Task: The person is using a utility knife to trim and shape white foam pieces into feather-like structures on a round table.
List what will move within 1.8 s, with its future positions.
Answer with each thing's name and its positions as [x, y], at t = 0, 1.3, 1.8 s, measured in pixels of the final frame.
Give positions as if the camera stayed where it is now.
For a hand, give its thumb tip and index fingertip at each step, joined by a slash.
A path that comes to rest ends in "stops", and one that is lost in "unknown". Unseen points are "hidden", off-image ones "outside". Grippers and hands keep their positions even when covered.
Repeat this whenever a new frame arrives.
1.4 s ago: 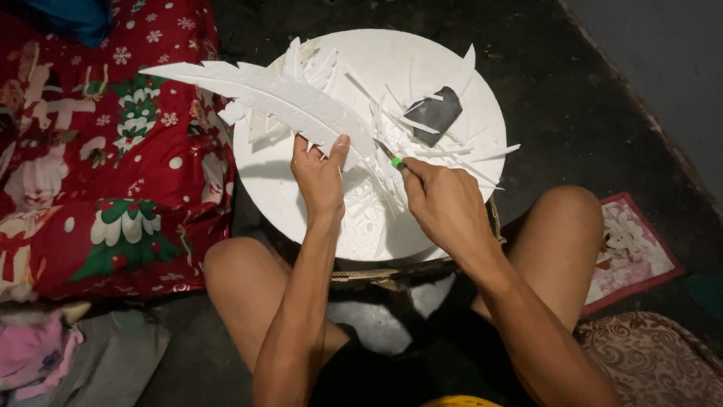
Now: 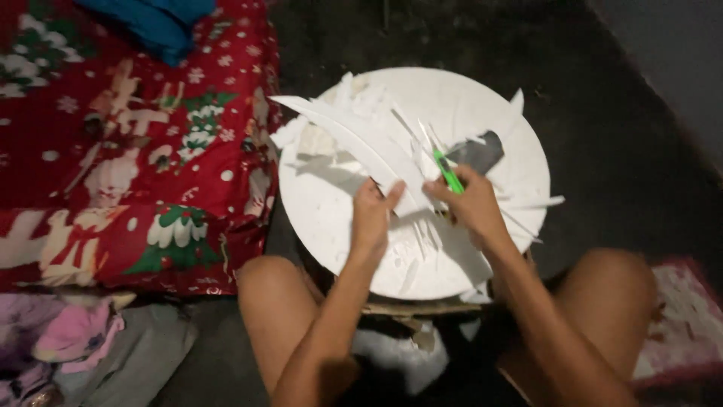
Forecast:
large white foam feather: [365, 144] [416, 123] [443, 113]
green utility knife: [450, 175] [467, 182] [473, 182]
left hand: [402, 185]/[390, 174] [383, 135]/[391, 140] [434, 201]/[428, 191]
right hand: [426, 188]/[440, 185] [452, 186]/[457, 187] [457, 188]/[459, 184]

